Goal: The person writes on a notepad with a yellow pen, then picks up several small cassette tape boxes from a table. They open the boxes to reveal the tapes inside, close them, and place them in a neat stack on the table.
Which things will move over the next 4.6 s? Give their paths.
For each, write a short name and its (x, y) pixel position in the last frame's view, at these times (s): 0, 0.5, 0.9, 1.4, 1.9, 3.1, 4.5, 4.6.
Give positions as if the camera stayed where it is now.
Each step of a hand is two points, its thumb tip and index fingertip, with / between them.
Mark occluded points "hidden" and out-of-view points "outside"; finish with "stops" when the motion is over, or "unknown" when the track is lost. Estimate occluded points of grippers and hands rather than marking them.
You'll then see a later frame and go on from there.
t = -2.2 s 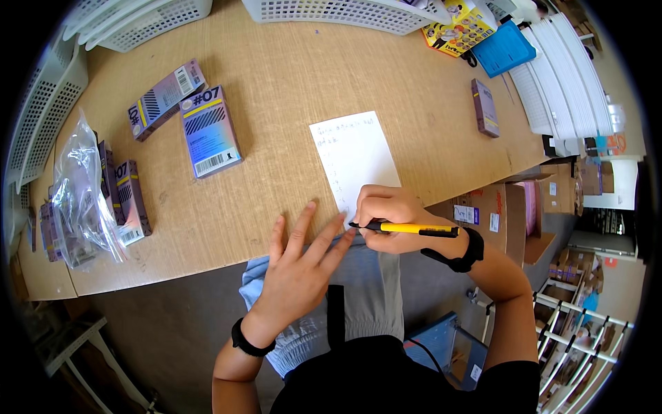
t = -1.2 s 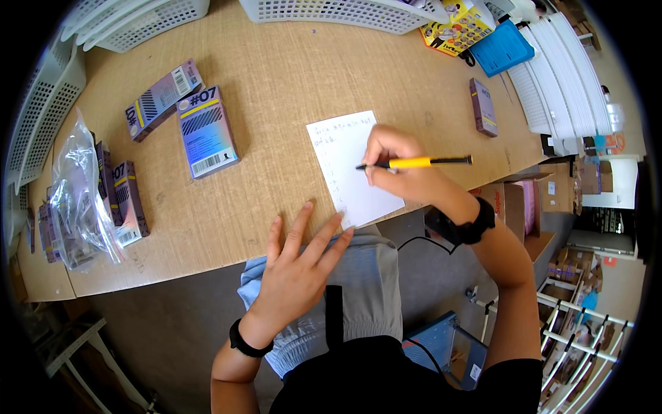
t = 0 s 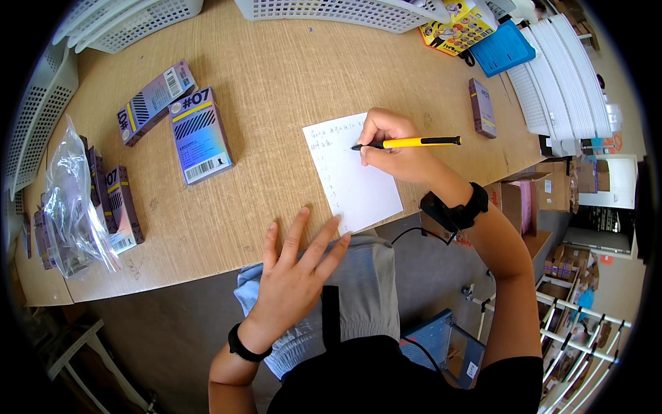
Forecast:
yellow and black pen: (407, 143) (408, 158) (411, 154) (409, 156) (409, 166) (414, 177) stops
right hand: (363, 152)/(370, 146) (366, 168)/(373, 162) (367, 164)/(373, 157) (369, 163)/(376, 158) (367, 175)/(373, 168) (375, 183)/(379, 177) stops

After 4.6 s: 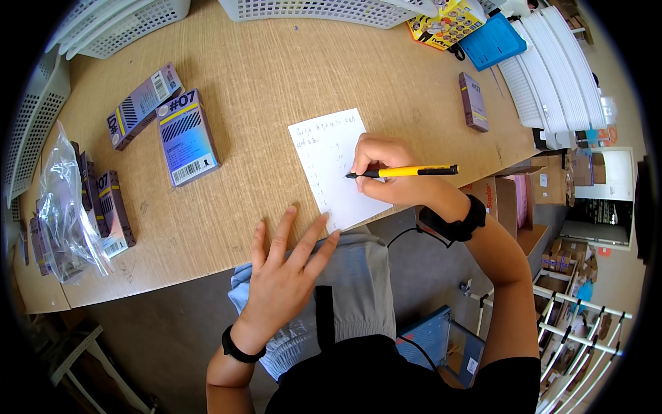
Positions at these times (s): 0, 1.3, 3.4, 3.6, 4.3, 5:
yellow and black pen: (401, 172) (405, 185) (408, 184) stops
right hand: (361, 181)/(365, 173) (367, 191)/(370, 185) stops

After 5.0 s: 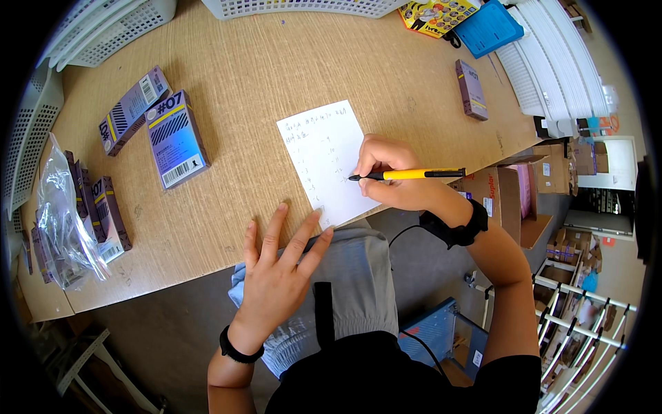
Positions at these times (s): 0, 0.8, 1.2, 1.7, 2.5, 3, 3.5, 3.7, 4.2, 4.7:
yellow and black pen: (408, 174) (409, 196) (407, 193) (412, 188) (410, 191) (438, 181) (466, 210) (467, 209) (400, 201) (396, 195)
right hand: (361, 184)/(368, 177) (368, 200)/(371, 195) (365, 200)/(370, 194) (370, 192)/(375, 185) (369, 192)/(375, 187) (411, 166)/(411, 156) (434, 195)/(442, 191) (436, 196)/(444, 189) (358, 194)/(369, 190) (354, 186)/(367, 184)

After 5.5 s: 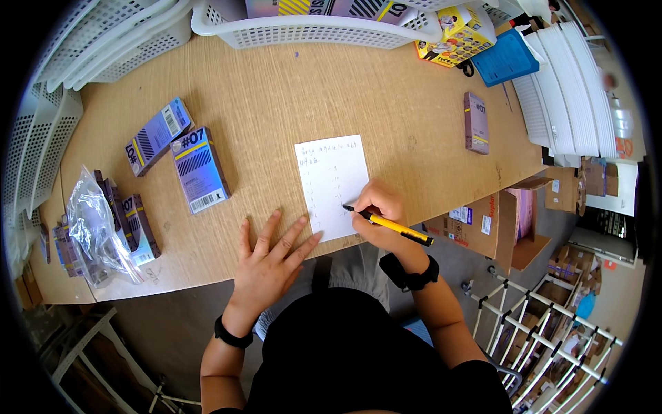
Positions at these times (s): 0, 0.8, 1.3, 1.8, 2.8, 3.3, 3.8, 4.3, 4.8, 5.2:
yellow and black pen: (388, 224) (390, 225) (390, 227) (422, 204) (421, 225) (390, 218) (386, 220) (397, 212) (452, 205) (454, 206)
left hand: (297, 266)/(319, 236) (284, 255)/(317, 236) (284, 254)/(316, 235) (283, 254)/(319, 237) (289, 258)/(309, 228) (290, 257)/(310, 230) (289, 257)/(309, 232) (288, 256)/(309, 230) (292, 262)/(308, 230) unknown
right hand: (355, 211)/(364, 212) (357, 210)/(366, 212) (359, 210)/(366, 212) (416, 189)/(415, 173) (392, 198)/(402, 201) (353, 206)/(364, 205) (352, 207)/(366, 207) (360, 200)/(370, 198) (441, 182)/(441, 176) (442, 184)/(443, 179)

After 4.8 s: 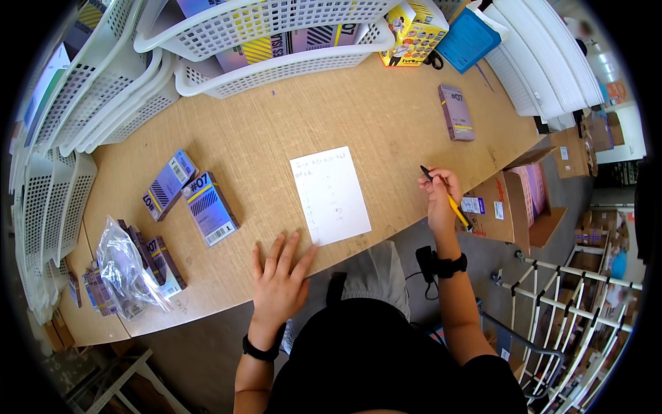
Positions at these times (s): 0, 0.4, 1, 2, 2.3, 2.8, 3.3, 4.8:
yellow and black pen: (448, 198) (450, 198) (450, 199) (369, 221) (368, 216) (416, 161) (416, 155) (416, 155)
white paper notepad: (331, 196) (331, 196) (331, 196) (331, 196) (354, 182) (365, 178) stops
right hand: (432, 178)/(431, 173) (434, 180)/(434, 175) (434, 180)/(433, 176) (360, 217)/(355, 204) (362, 224)/(358, 216) (424, 169)/(411, 152) (414, 202)/(414, 184) (374, 242)/(352, 223)

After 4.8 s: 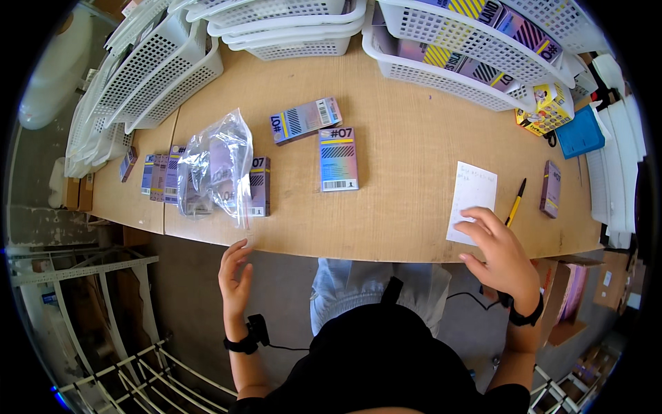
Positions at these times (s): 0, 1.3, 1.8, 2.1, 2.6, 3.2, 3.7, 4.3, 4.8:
purple-blue #07 cassette box: (338, 159) (336, 279) (343, 285) (342, 287) (340, 288) (335, 284) (336, 287) (349, 278) (353, 283)
left hand: (250, 266)/(249, 250) (344, 298)/(352, 246) (348, 294)/(366, 263) (347, 294)/(366, 266) (346, 294)/(356, 277) (337, 292)/(344, 270) (335, 291)/(349, 272) (359, 298)/(365, 254) (366, 305)/(372, 263)
right hand: (465, 256)/(459, 230) (362, 292)/(350, 280) (358, 286)/(357, 276) (355, 289)/(357, 281) (353, 292)/(358, 283) (348, 285)/(349, 277) (348, 287)/(350, 280) (367, 288)/(366, 279) (375, 277)/(374, 273)

